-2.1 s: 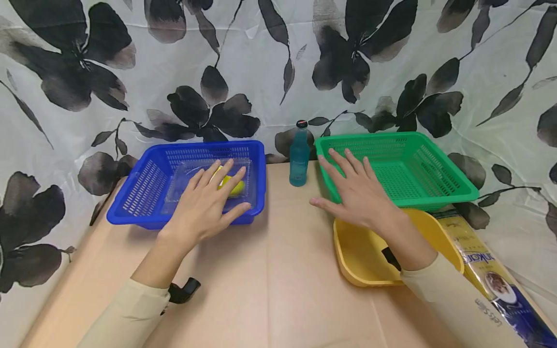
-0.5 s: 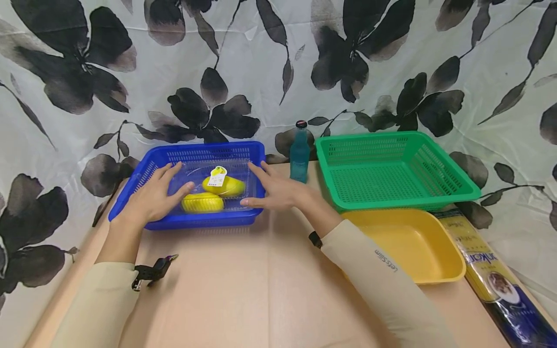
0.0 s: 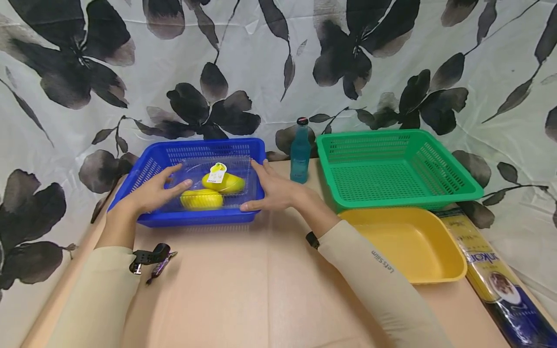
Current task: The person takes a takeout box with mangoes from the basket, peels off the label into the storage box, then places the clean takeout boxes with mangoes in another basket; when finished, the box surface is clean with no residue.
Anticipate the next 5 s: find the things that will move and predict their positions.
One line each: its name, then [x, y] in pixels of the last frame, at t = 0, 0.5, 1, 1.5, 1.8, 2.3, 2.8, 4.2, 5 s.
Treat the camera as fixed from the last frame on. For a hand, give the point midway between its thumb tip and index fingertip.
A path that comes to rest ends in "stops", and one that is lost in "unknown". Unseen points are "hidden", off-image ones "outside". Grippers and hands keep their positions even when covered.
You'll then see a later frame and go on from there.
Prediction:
clear plastic takeout box with two mangoes: [211, 184] [210, 183] [205, 174] [201, 168] [208, 165] [229, 164] [257, 175] [285, 236] [289, 259]
white and yellow sticker label: [217, 173] [217, 172] [217, 163] [211, 158] [216, 151] [234, 151] [259, 158] [289, 215] [296, 241]
left hand: [182, 173] [179, 168] [173, 153] [162, 147] [163, 140] [175, 143] [192, 156] [232, 246] [243, 268]
right hand: [245, 183] [246, 182] [245, 181] [246, 178] [250, 172] [273, 166] [303, 167] [340, 226] [337, 251]

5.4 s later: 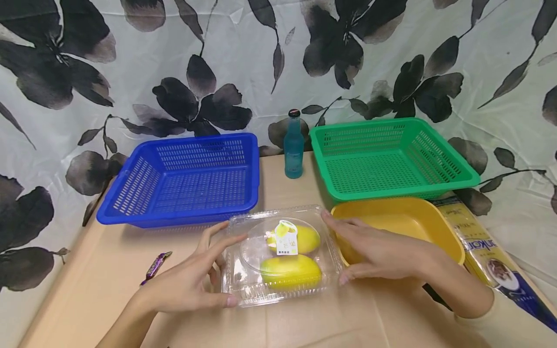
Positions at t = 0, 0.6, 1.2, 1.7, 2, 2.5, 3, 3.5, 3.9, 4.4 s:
right hand: [328, 246] [321, 240] [286, 241] [271, 246] [269, 245] [270, 246] [269, 243] [273, 241] [271, 233] [274, 229]

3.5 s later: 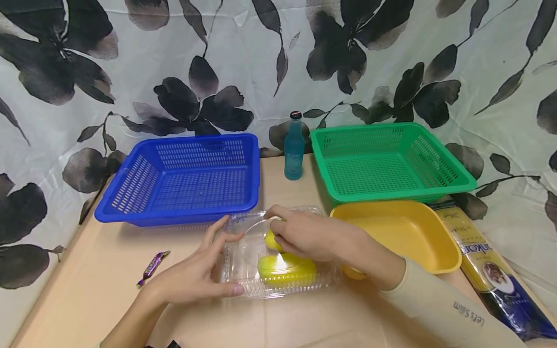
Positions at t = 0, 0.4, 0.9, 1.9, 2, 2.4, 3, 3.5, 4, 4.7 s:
white and yellow sticker label: hidden hidden hidden [309, 225] [315, 222] [344, 220] [374, 224] [384, 226] [390, 233] [381, 233]
right hand: [273, 242] [272, 234] [275, 230] [317, 217] [322, 216] [349, 212] [381, 219] [391, 225] [397, 235] [385, 242]

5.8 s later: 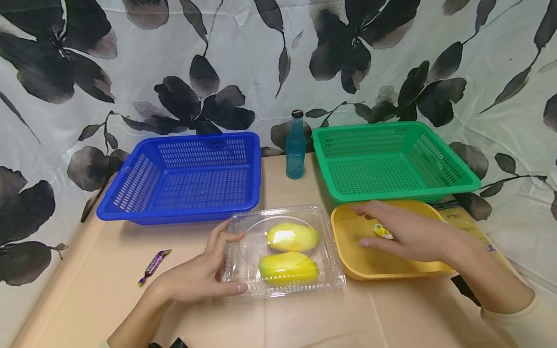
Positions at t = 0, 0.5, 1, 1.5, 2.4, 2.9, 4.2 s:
clear plastic takeout box with two mangoes: [283, 251] [282, 251] [283, 251] [283, 251] [289, 252] [296, 252] [335, 185]
left hand: [241, 262] [241, 262] [241, 261] [240, 262] [248, 266] [252, 265] [293, 193]
right hand: [353, 226] [337, 226] [326, 236] [318, 235] [326, 246] [342, 244] [385, 184]

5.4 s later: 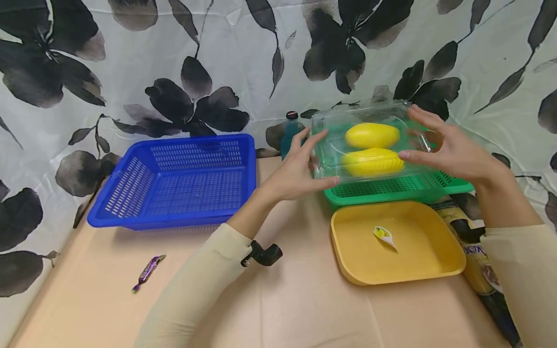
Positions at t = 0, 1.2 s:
clear plastic takeout box with two mangoes: [370, 143] [373, 164]
left hand: [332, 154] [346, 172]
right hand: [405, 133] [396, 151]

